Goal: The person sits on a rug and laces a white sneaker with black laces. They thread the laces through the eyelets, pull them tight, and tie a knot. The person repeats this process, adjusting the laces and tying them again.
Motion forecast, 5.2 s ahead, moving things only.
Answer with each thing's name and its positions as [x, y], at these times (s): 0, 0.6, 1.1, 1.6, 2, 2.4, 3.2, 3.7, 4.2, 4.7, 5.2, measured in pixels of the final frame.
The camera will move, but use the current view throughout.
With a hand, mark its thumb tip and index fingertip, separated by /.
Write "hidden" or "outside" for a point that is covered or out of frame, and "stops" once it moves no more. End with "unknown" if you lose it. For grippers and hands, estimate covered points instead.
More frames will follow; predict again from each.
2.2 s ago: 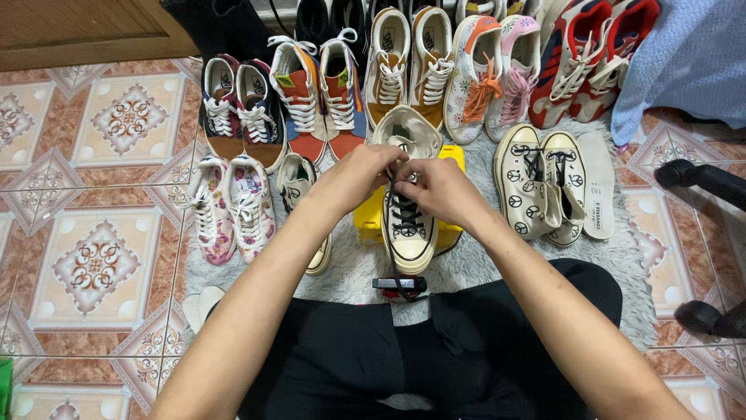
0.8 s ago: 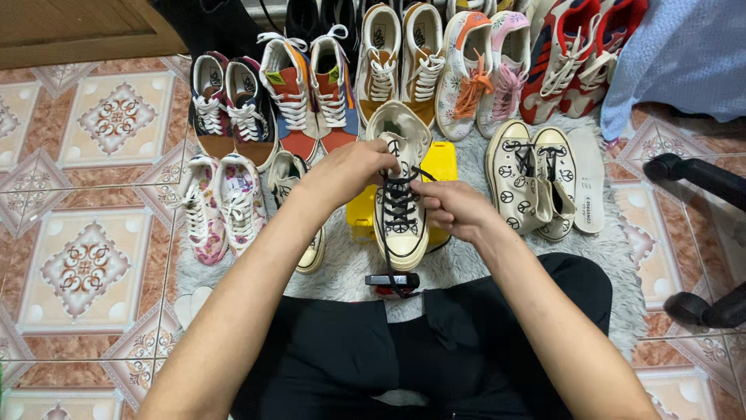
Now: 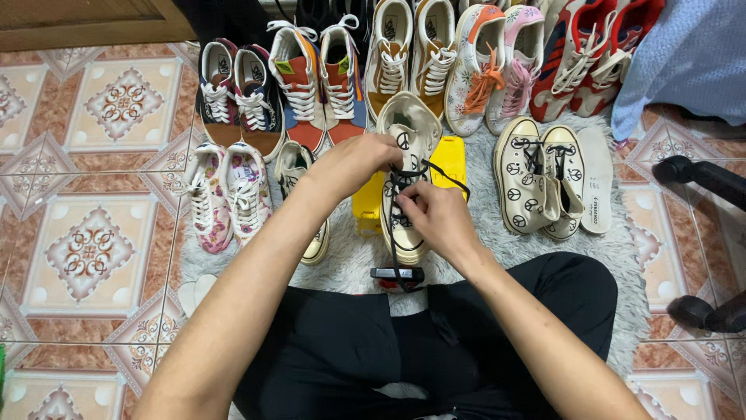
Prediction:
left hand: [390, 171]/[397, 171] [382, 168]/[401, 168] [387, 194]/[396, 192] [382, 189]/[396, 186] [387, 195]/[397, 190] [387, 197]/[398, 192] [391, 223]/[389, 218] [396, 221]/[396, 216] [415, 221]/[410, 208] [417, 222]/[408, 206] [395, 221]/[398, 215]
right hand: [402, 200]/[401, 196] [432, 208]/[427, 200] [421, 195]/[406, 189] [418, 188]/[418, 189] [418, 196]/[412, 194] [425, 197]/[421, 200] [413, 209]/[414, 209] [424, 208]/[420, 203] [421, 206]/[427, 204] [420, 210]/[426, 207] [419, 209]/[413, 212]

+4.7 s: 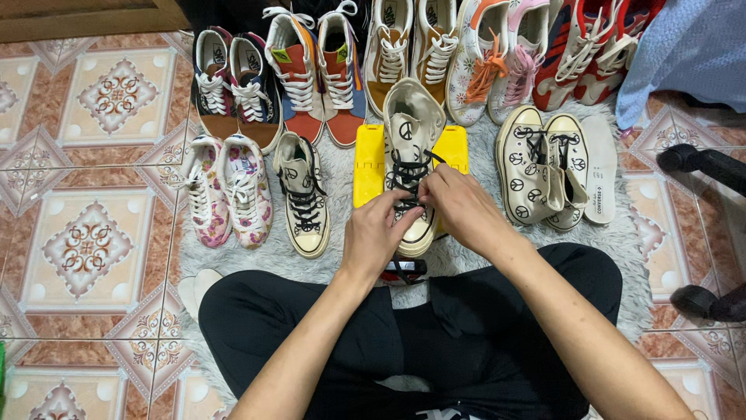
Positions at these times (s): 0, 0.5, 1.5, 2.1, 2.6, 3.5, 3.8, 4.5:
left hand: [420, 213]/[410, 197] [397, 211]/[400, 206] [401, 208]/[399, 203] [397, 210]/[397, 207] [390, 209]/[393, 204] [396, 222]/[392, 217] [394, 221]/[387, 215] [395, 221]/[392, 206]
right hand: [423, 200]/[429, 198] [422, 200]/[416, 202] [426, 214]/[431, 203] [425, 215]/[428, 196] [422, 214]/[423, 202] [405, 219]/[407, 210] [405, 219]/[410, 217] [410, 203]/[413, 202]

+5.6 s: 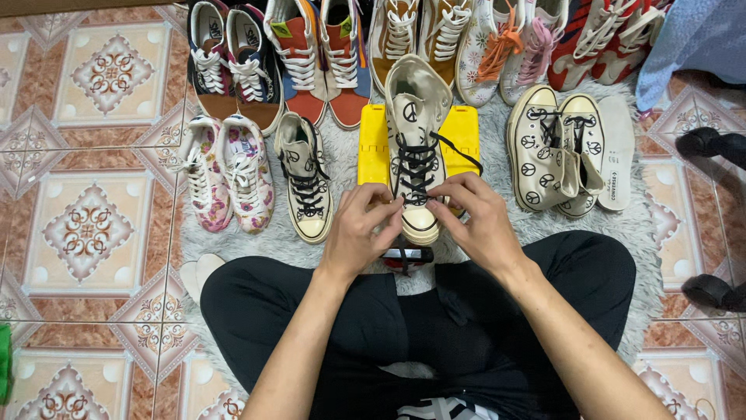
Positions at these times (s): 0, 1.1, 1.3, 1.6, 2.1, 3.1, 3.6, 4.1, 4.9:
white high-top sneaker with peace signs: [416, 152] [415, 151] [414, 151] [415, 151] [415, 151] [417, 151] [406, 149] [396, 150] [391, 152]
black shoelace: [415, 167] [408, 171] [409, 169] [408, 168] [413, 168] [413, 167] [404, 165] [393, 165] [390, 164]
left hand: [401, 212]/[402, 207] [407, 205]/[398, 195] [404, 207]/[397, 197] [403, 207]/[399, 197] [405, 204]/[403, 193] [410, 204]/[397, 201] [394, 203]/[396, 206] [382, 202]/[388, 204] [382, 203]/[387, 204]
right hand: [432, 203]/[429, 197] [423, 182]/[430, 178] [418, 180]/[432, 180] [424, 181]/[435, 183] [435, 183]/[432, 176] [426, 191]/[418, 192] [417, 205]/[408, 194] [409, 197]/[401, 187] [413, 192]/[408, 185]

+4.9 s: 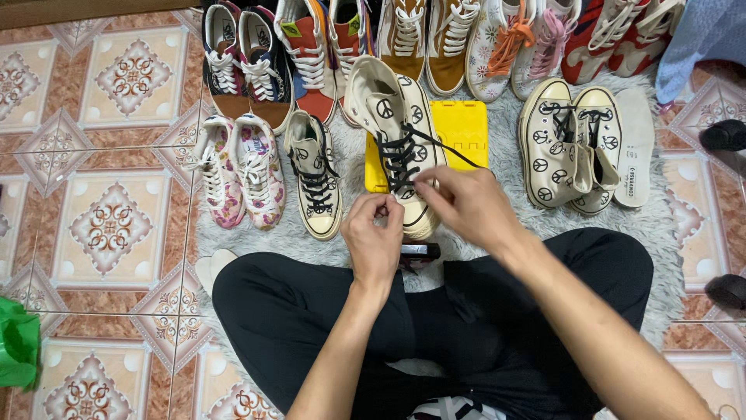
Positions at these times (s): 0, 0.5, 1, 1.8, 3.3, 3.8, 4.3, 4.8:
white high-top sneaker with peace signs: [399, 148] [411, 144] [429, 143] [427, 142] [432, 160] stops
black shoelace: [397, 160] [412, 159] [425, 160] [426, 158] [430, 169] [437, 173] [443, 199] [446, 232]
left hand: [390, 199]/[395, 201] [400, 200]/[401, 199] [415, 201]/[408, 192] [416, 198]/[411, 194] [431, 162]/[416, 159] [426, 139]/[440, 160] [460, 78]/[458, 81] [494, 128]/[461, 89]
right hand: [421, 188]/[416, 181] [407, 210]/[407, 193] [422, 220]/[416, 190] [429, 194]/[421, 184] [438, 151]/[449, 148] [451, 149]/[446, 165] [483, 112]/[460, 97] [513, 106]/[489, 93]

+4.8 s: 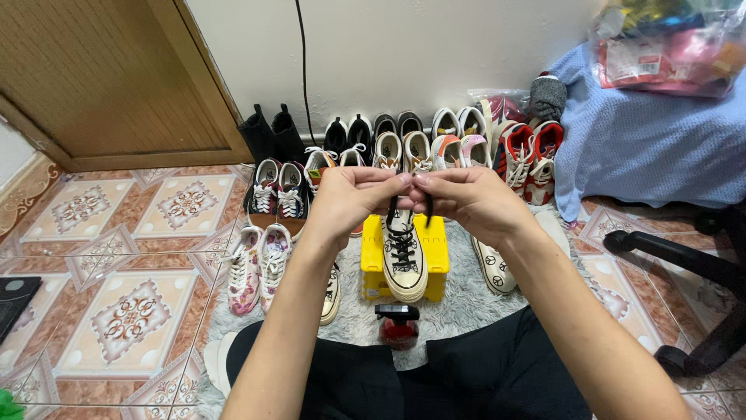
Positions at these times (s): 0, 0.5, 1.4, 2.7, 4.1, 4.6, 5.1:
black shoelace: [402, 237] [403, 240] [397, 242] [396, 247] [402, 247] stops
left hand: [409, 180]/[402, 175] [411, 177]/[409, 177] [381, 221]/[374, 213] [385, 219]/[384, 217] [257, 251]/[261, 248] [198, 254]/[208, 256] [206, 230]/[207, 225]
right hand: [421, 180]/[415, 179] [426, 189]/[421, 184] [408, 223]/[404, 216] [393, 224]/[388, 217] [397, 209]/[389, 192] [392, 223]/[391, 213] [391, 222]/[387, 215]

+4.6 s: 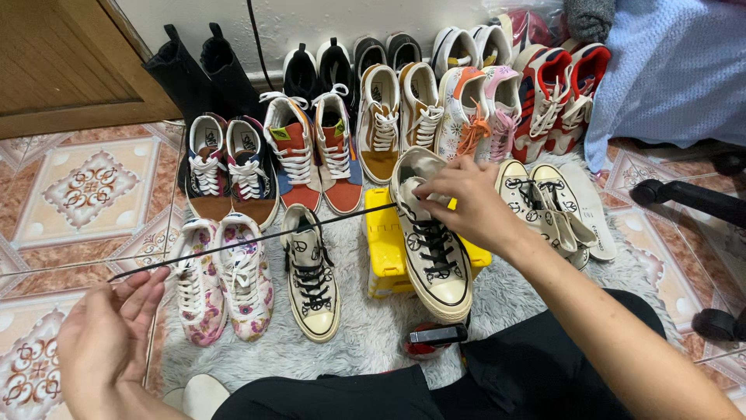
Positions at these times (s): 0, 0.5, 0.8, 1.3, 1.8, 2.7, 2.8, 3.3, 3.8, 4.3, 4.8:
left hand: [107, 290]/[127, 288] [108, 260]/[107, 251] [341, 213]/[334, 195] [396, 201]/[400, 196] [422, 193]/[401, 177] [404, 208]/[396, 184] [403, 201]/[395, 182] [402, 198]/[389, 174] [409, 202]/[412, 196] [414, 200]/[409, 194] [402, 202]/[399, 193]
right hand: [418, 212]/[414, 195] [420, 212]/[412, 201] [414, 198]/[403, 191] [409, 195]/[400, 184] [423, 186]/[412, 184] [618, 107]/[622, 114] [578, 125]/[583, 132] [474, 183]/[483, 192] [576, 173]/[590, 185] [436, 196]/[427, 175] [413, 186]/[405, 183]

